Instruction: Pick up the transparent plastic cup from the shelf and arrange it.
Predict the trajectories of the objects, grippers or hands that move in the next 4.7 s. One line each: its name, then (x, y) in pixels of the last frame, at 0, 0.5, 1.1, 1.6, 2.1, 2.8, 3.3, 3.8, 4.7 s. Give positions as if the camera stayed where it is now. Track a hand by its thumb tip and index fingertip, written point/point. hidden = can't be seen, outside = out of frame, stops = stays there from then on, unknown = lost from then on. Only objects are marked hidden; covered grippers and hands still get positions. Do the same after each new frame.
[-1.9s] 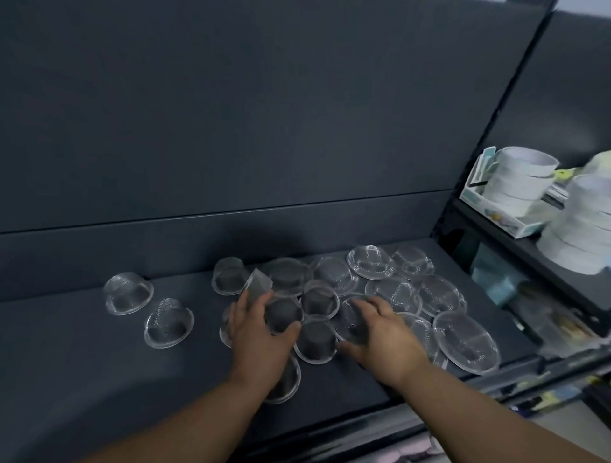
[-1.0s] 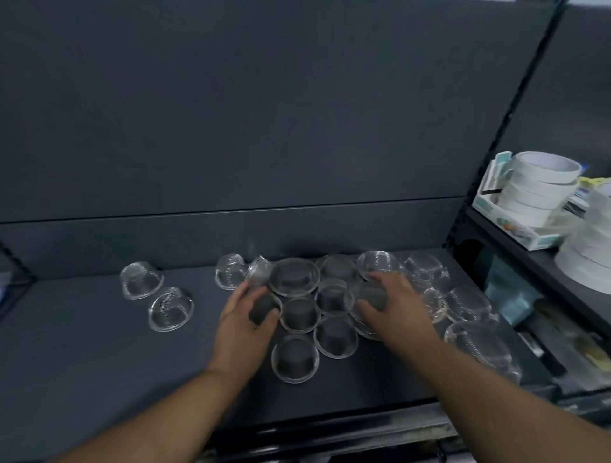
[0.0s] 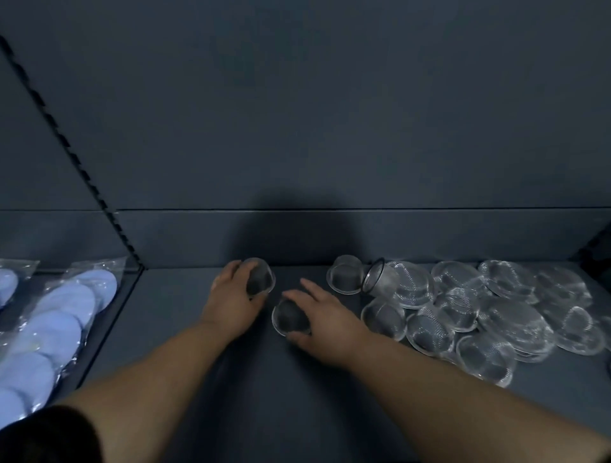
small clear cup: (257, 278) (272, 296) (179, 326) (146, 304) (168, 294) (162, 287) stops
small clear cup: (289, 317) (329, 310) (285, 334) (215, 307) (231, 292) (239, 285) stops
small clear cup: (485, 359) (485, 359) (485, 359) (485, 359) (485, 359) (485, 359) (485, 359) (451, 382) (267, 342)
small clear cup: (431, 331) (431, 331) (431, 331) (431, 331) (431, 331) (431, 331) (431, 331) (470, 353) (340, 314)
left hand: (266, 290)/(254, 258) (280, 306)/(260, 273) (190, 337)/(152, 306) (144, 314)/(124, 274) (161, 302)/(163, 270) (196, 316)/(193, 275) (375, 346)/(366, 297) (482, 402)/(451, 335) (280, 358)/(256, 317)
right hand: (286, 333)/(282, 288) (320, 321)/(328, 281) (275, 352)/(280, 299) (195, 321)/(216, 277) (220, 299)/(228, 270) (242, 321)/(254, 281) (425, 339)/(429, 299) (492, 380)/(482, 328) (334, 334)/(345, 283)

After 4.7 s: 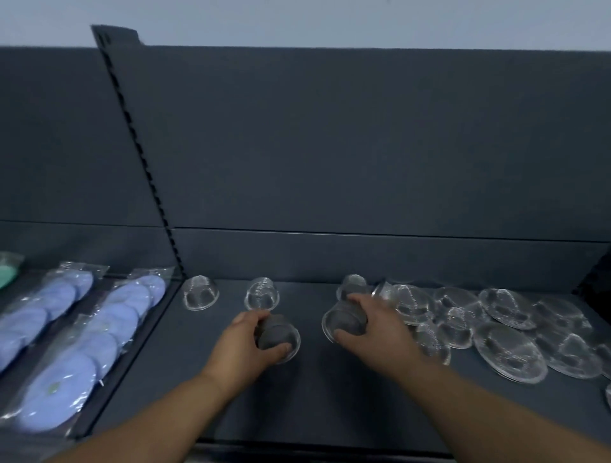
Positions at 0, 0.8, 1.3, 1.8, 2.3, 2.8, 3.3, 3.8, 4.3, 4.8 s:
small clear cup: (279, 338) (203, 331) (193, 333) (179, 336) stops
small clear cup: (343, 322) (295, 304) (295, 299) (300, 299) stops
small clear cup: (384, 330) (384, 330) (384, 330) (384, 330) (384, 330) (384, 330) (382, 349) (282, 331) (247, 342) (242, 338)
small clear cup: (432, 345) (432, 345) (432, 345) (432, 345) (432, 345) (432, 345) (424, 358) (342, 340) (296, 341) (298, 333)
left hand: (289, 349)/(272, 316) (204, 335)/(208, 302) (193, 334)/(202, 307) (253, 335)/(253, 298) (375, 346)/(371, 305) (393, 349)/(391, 306) (390, 361)/(385, 323) (285, 341)/(279, 306) (250, 349)/(253, 315) (270, 339)/(261, 302)
right hand: (333, 329)/(345, 292) (291, 307)/(298, 278) (296, 304)/(299, 276) (304, 334)/(316, 296) (438, 367)/(446, 332) (433, 367)/(426, 325) (425, 371)/(423, 330) (336, 351)/(339, 315) (289, 349)/(296, 310) (301, 336)/(319, 299)

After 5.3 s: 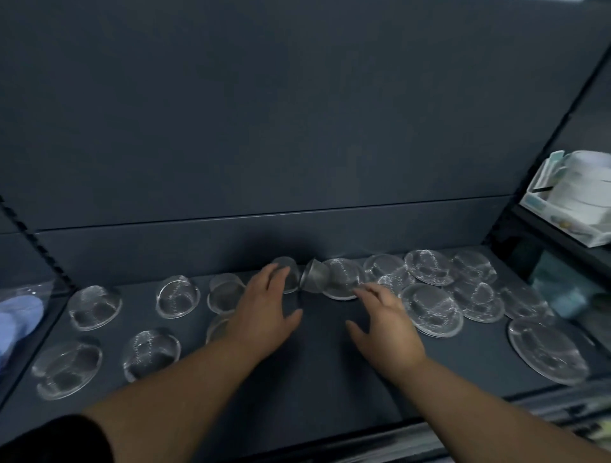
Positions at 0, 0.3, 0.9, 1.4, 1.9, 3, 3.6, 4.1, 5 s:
small clear cup: (285, 273) (285, 273) (285, 273) (297, 283) (301, 306) (57, 432) (42, 437) (30, 441) (30, 441)
small clear cup: (314, 276) (319, 277) (342, 278) (350, 286) (350, 292) (135, 422) stops
small clear cup: (385, 294) (385, 294) (385, 294) (385, 294) (385, 294) (385, 294) (385, 294) (385, 294) (393, 311)
left hand: (302, 304)/(286, 261) (320, 280)/(313, 255) (312, 271)/(307, 252) (306, 295)/(296, 268) (314, 318)/(298, 277) (43, 457)/(56, 388) (91, 424)/(86, 360) (293, 342)/(282, 303) (410, 319)/(398, 278)
right hand: (347, 321)/(354, 284) (358, 309)/(360, 274) (348, 292)/(350, 257) (355, 299)/(358, 262) (346, 307)/(359, 272) (92, 454)/(118, 386) (112, 415)/(150, 362) (332, 336)/(346, 305) (449, 327)/(451, 287)

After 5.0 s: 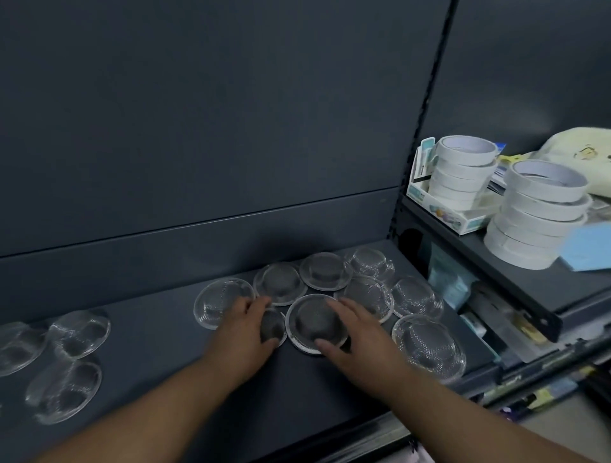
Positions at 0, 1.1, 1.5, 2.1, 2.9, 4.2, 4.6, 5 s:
small clear cup: (272, 327) (210, 306) (154, 341) (64, 451) outside outside stops
wide clear rimmed bowl: (316, 323) (273, 329) (246, 318) (142, 420) (152, 447) (165, 442) stops
wide clear rimmed bowl: hidden (283, 351) (283, 351) (283, 351) (283, 351) (283, 351) (298, 345) (293, 361)
wide clear rimmed bowl: (429, 347) (429, 347) (429, 347) (429, 347) (429, 347) (413, 342) (410, 346) (370, 357)
left hand: (281, 336)/(272, 291) (214, 320)/(197, 278) (154, 357)/(128, 313) outside/(22, 417) outside/(44, 431) (309, 363)/(282, 305) (307, 357)/(290, 332) (304, 373)/(283, 333)
right hand: (315, 341)/(325, 294) (260, 341)/(267, 298) (225, 332)/(239, 291) (117, 449)/(128, 388) outside/(146, 409) (410, 362)/(410, 319) (421, 362)/(414, 321) (380, 376)/(371, 330)

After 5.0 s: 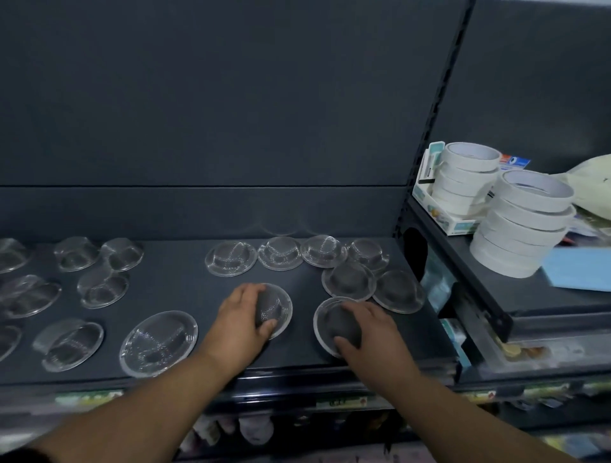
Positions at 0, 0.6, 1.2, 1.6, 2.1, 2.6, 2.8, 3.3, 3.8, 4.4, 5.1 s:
wide clear rimmed bowl: (269, 310) (251, 331) (255, 335) (249, 340) stops
wide clear rimmed bowl: (338, 327) (313, 329) (314, 334) (319, 338) stops
medium clear rimmed bowl: (230, 258) (230, 258) (230, 258) (230, 258) (234, 257) (237, 259) (225, 256) (186, 270) (186, 281) (187, 285) (179, 285)
medium clear rimmed bowl: (281, 253) (281, 253) (281, 253) (281, 253) (281, 253) (277, 255) (278, 258) (248, 274) (249, 291) (254, 299) (271, 312)
left hand: (274, 319)/(265, 284) (257, 337)/(247, 300) (263, 333)/(250, 297) (233, 295)/(220, 261) (230, 264)/(225, 232) (235, 263)/(230, 238) (223, 260)/(215, 235) (188, 274)/(174, 246) (188, 285)/(180, 257) (191, 289)/(181, 261) (283, 273)/(278, 241)
right hand: (335, 337)/(339, 299) (311, 337)/(312, 298) (304, 331)/(313, 298) (289, 304)/(300, 276) (271, 263)/(286, 240) (261, 259)/(273, 236) (264, 259)/(279, 234) (233, 268)/(243, 241) (229, 283)/(237, 254) (227, 288)/(241, 259) (326, 272)/(343, 255)

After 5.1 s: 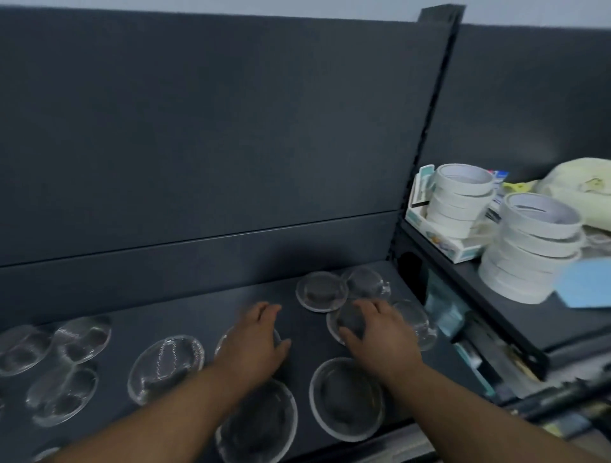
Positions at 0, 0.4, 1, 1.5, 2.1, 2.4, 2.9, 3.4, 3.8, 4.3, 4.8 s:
medium clear rimmed bowl: (166, 369) (166, 369) (166, 369) (166, 369) (166, 369) (166, 369) (166, 369) (183, 374) (181, 375) (153, 377) (153, 377)
medium clear rimmed bowl: (230, 342) (230, 342) (230, 342) (230, 342) (230, 342) (230, 342) (230, 342) (230, 342) (240, 360) (242, 342) (242, 342)
medium clear rimmed bowl: (347, 323) (365, 322) (374, 329) (296, 299) (181, 308) (176, 304) (180, 322) (170, 323) stops
medium clear rimmed bowl: (416, 323) (400, 319) (406, 328) (339, 299) (245, 304) (241, 309) stops
left hand: (293, 332)/(280, 293) (368, 331)/(355, 286) (379, 339)/(373, 297) (299, 311)/(288, 271) (184, 319)/(169, 282) (178, 324)/(167, 285) (181, 327)/(173, 296) (201, 350)/(170, 318) (194, 370)/(176, 323) (252, 336)/(235, 298) (320, 305)/(309, 266)
right hand: (340, 323)/(353, 298) (389, 331)/(396, 307) (400, 334)/(410, 305) (331, 312)/(343, 280) (235, 307)/(245, 279) (228, 310)/(239, 284) (227, 311)/(231, 289) (219, 321)/(237, 298) (217, 350)/(231, 315) (284, 318)/(295, 297) (350, 293)/(354, 270)

